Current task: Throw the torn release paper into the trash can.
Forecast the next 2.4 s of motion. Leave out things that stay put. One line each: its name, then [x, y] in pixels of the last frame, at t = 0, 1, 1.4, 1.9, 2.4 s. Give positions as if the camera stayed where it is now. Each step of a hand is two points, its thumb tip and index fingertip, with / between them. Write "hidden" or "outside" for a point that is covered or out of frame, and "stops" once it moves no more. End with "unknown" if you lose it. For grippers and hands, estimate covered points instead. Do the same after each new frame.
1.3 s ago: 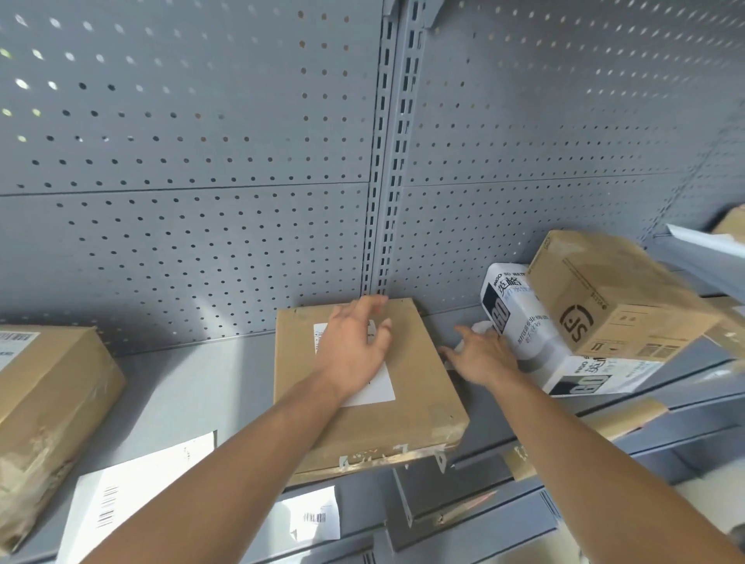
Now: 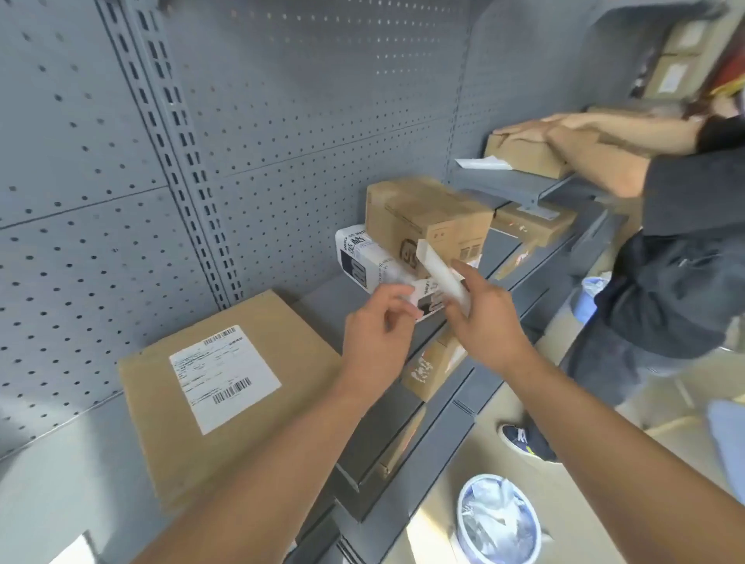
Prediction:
white strip of release paper: [442, 274] [627, 466] [598, 495] [544, 521] [497, 528]
left hand: [403, 314]/[414, 296] [550, 455]/[558, 433] [534, 494]/[543, 481] [500, 522]/[507, 511] [474, 536]/[480, 526]
right hand: [448, 300]/[451, 262] [635, 486]/[638, 478] [601, 507]/[607, 506] [541, 532]/[548, 527] [498, 540]/[504, 531]

